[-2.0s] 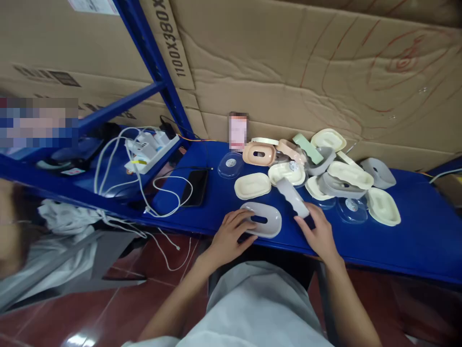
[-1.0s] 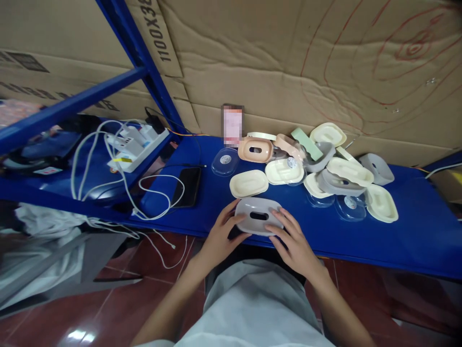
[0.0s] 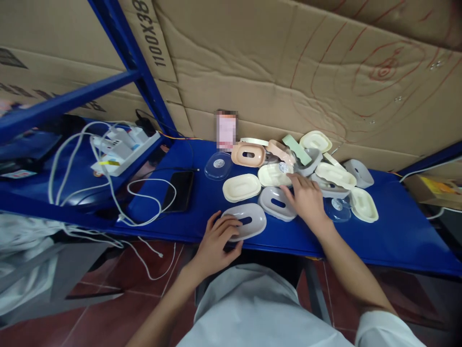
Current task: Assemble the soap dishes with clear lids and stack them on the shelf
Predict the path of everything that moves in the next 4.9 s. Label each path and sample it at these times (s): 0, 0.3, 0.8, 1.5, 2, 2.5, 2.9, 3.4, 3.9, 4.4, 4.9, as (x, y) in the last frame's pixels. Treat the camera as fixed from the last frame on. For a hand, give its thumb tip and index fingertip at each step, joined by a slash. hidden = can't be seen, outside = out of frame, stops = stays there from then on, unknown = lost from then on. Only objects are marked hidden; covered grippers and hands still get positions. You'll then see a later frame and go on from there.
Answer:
gray slotted soap dish: (244, 221) (243, 217) (216, 198) (235, 197) (236, 204) (240, 218) stops
cream soap dish base: (241, 187) (241, 187) (247, 183) (237, 205) (236, 204) (240, 217) hidden hidden hidden hidden hidden
clear lid with sticker: (218, 166) (218, 166) (218, 166) (218, 166) (218, 166) (222, 169) (241, 212) stops
left hand: (239, 239)/(239, 238) (237, 236)/(240, 233) (213, 219)/(213, 216) (228, 210)/(233, 206) (224, 204)/(228, 199) (226, 181)/(218, 171) (232, 230)/(238, 211) (237, 235)/(244, 215) (241, 233)/(249, 213) (242, 232)/(249, 211) (244, 234)/(251, 213)
right hand: (283, 185)/(287, 176) (282, 182)/(284, 175) (249, 209)/(244, 196) (248, 216)/(241, 198) (249, 220)/(242, 212) (254, 242)/(246, 224) (257, 234)/(260, 207) (258, 235)/(258, 214) (260, 232)/(259, 210) (258, 230)/(263, 201) (259, 231)/(258, 205)

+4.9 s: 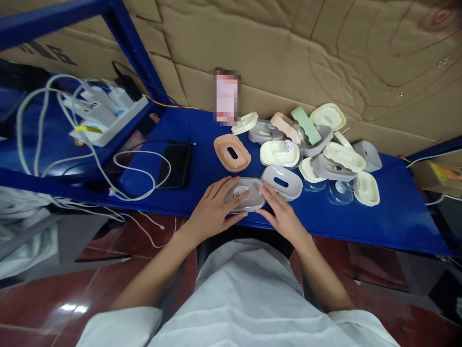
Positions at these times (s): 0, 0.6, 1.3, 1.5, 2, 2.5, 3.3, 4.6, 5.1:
gray slotted soap dish: (245, 197) (215, 193) (207, 149) (216, 150) stops
clear lid with sticker: (244, 193) (214, 189) (206, 145) (215, 145) stops
peach slotted soap dish: (232, 152) (232, 152) (293, 214) (322, 217) (323, 211) (321, 208) (254, 197) (247, 203) (243, 195)
cream soap dish base: (245, 122) (245, 122) (245, 122) (248, 123) (251, 124) (229, 188) (244, 213) (247, 205) hidden
clear lid with sticker: (286, 148) (286, 148) (286, 148) (286, 148) (286, 148) (286, 148) (286, 148) (288, 144) (247, 185)
left hand: (244, 212)/(252, 193) (218, 207)/(221, 189) (234, 157)/(237, 139) (253, 150)/(255, 131) (253, 138)/(257, 137) (212, 214)/(230, 203) (234, 222)/(237, 195) (237, 219)/(240, 208) (233, 210)/(228, 184)
right hand: (259, 210)/(260, 184) (255, 188)/(242, 170) (323, 217)/(314, 211) (350, 219)/(347, 210) (336, 225)/(342, 209) (318, 225)/(318, 215) (257, 217)/(251, 207) (280, 158)/(294, 153) (269, 207)/(260, 189)

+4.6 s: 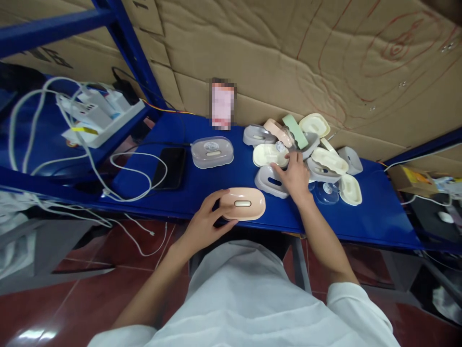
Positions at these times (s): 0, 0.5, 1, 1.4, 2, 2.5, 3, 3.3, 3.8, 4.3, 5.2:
gray slotted soap dish: (272, 180) (272, 180) (272, 180) (277, 185) (244, 189) (235, 182) (248, 184) (250, 186) (249, 191) (253, 196) (254, 198)
peach slotted soap dish: (243, 203) (238, 195) (236, 196) (216, 182) (210, 157) stops
clear lid with sticker: (280, 149) (242, 186) (236, 191) (215, 178) (207, 152) stops
cream soap dish base: (269, 156) (269, 156) (269, 156) (269, 156) (269, 156) (255, 180) (248, 195) (250, 188) (249, 192) hidden hidden
clear lid with sticker: hidden hidden hidden hidden (283, 142) (283, 142) (283, 142) (283, 142) (299, 144) (256, 191) (254, 194)
left hand: (233, 219)/(236, 207) (228, 210)/(224, 185) (226, 210)/(228, 192) (210, 198)/(205, 182) (241, 211)/(247, 197) (233, 200)/(239, 193) (242, 200)/(253, 193) (242, 202)/(252, 194) (244, 205)/(249, 200) (244, 208)/(246, 182) (244, 211)/(248, 188)
right hand: (273, 161)/(286, 158) (262, 206)/(255, 190) (248, 212)/(240, 194) (262, 203)/(265, 182) (264, 196)/(257, 180) (259, 202)/(253, 194) (260, 202)/(254, 191) (272, 182)/(270, 171) (302, 147)/(300, 139) (270, 207)/(265, 198) (262, 214)/(258, 194)

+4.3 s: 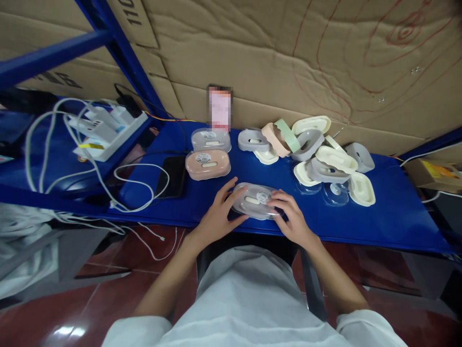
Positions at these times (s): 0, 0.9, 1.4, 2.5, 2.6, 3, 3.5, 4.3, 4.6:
gray slotted soap dish: (254, 201) (255, 203) (237, 175) (206, 134) stops
clear lid with sticker: (256, 198) (255, 199) (238, 171) (206, 128) stops
gray slotted soap dish: (253, 141) (253, 141) (253, 141) (254, 155) (253, 165) (250, 183) (263, 200) (244, 203) (242, 205)
cream soap dish base: (267, 156) (267, 156) (267, 156) hidden hidden (273, 197) (266, 210) (241, 205) (238, 206)
clear lid with sticker: hidden hidden hidden hidden (251, 137) (251, 137) (251, 137) (250, 153) (260, 179)
left hand: (246, 215)/(246, 188) (246, 217)/(248, 193) (229, 192)/(223, 170) (229, 179)/(230, 162) (241, 190)/(246, 174) (243, 203)/(249, 191) (255, 219)/(263, 210) (235, 221)/(241, 214) (234, 221)/(239, 214)
right hand: (272, 213)/(266, 204) (265, 220)/(258, 200) (267, 216)/(273, 187) (258, 166)/(257, 161) (255, 177)/(255, 172) (271, 208)/(286, 180) (270, 219)/(265, 203) (253, 167)/(253, 154) (266, 195)/(262, 183)

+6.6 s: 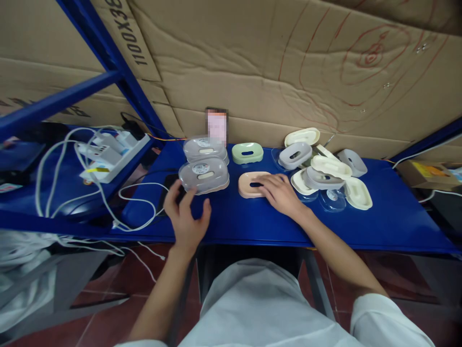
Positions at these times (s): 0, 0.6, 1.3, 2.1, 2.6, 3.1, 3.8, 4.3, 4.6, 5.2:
peach slotted soap dish: (255, 184) (251, 203) (246, 208) (236, 201) (239, 203) (239, 202) (243, 211) (245, 218) (240, 231) (241, 224)
gray slotted soap dish: (295, 155) (293, 154) (282, 157) (279, 202) (286, 196) (286, 196) (286, 196) (279, 198) (248, 214) (254, 191)
cream soap dish base: (302, 137) (302, 137) (302, 137) (302, 137) (300, 144) (260, 207) (248, 224) (245, 218) (244, 220) (241, 224)
clear lid with sticker: (282, 158) (282, 158) (282, 158) (282, 158) (282, 158) (282, 158) (282, 158) (282, 158) (282, 158) (274, 164)
left hand: (208, 202)/(197, 186) (240, 218)/(244, 209) (242, 223)/(247, 218) (235, 217)/(238, 210) (238, 219)/(242, 212) (234, 224)/(238, 217) (238, 231)/(246, 222) (234, 235)/(241, 225) (237, 235)/(233, 207) (231, 241)/(236, 230)
right hand: (262, 188)/(256, 182) (279, 174)/(271, 161) (279, 164)/(278, 154) (294, 211)/(287, 206) (303, 144)/(302, 133) (271, 213)/(260, 213) (255, 229)/(246, 218) (280, 216)/(277, 201) (261, 234)/(250, 221) (279, 173)/(277, 174)

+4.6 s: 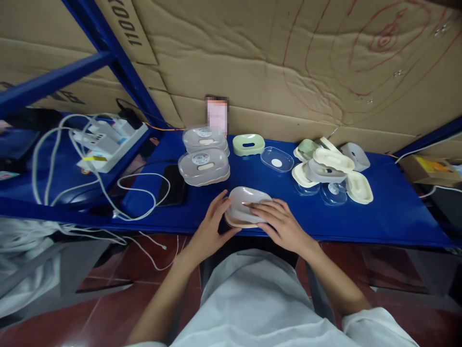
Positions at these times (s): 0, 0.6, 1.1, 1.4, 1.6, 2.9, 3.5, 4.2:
peach slotted soap dish: (240, 222) (243, 214) (243, 215) (240, 214) (238, 215) (206, 202) stops
green slotted soap dish: (248, 145) (248, 145) (248, 145) (248, 145) (248, 145) (247, 143) (265, 160) (265, 160)
gray slotted soap dish: (249, 204) (255, 181) (255, 181) (255, 181) (255, 181) (255, 181) (268, 188) (274, 194)
clear lid with sticker: (276, 159) (276, 156) (242, 206) (239, 209) (238, 210) (205, 198) stops
cream soap dish base: (334, 160) (334, 160) (334, 160) (334, 160) (334, 160) (334, 160) (331, 160) (279, 208)
left hand: (238, 225)/(233, 198) (231, 232)/(236, 220) (232, 231)/(233, 207) (232, 230)/(233, 209) (230, 231)/(230, 211) (200, 223)/(195, 205) (258, 214)/(274, 202) (267, 211)/(273, 203)
right hand: (261, 225)/(250, 213) (280, 165)/(279, 167) (261, 189)/(252, 189) (246, 235)/(235, 212) (246, 235)/(233, 215) (259, 153)/(253, 146) (328, 166)/(329, 152) (294, 214)/(288, 203)

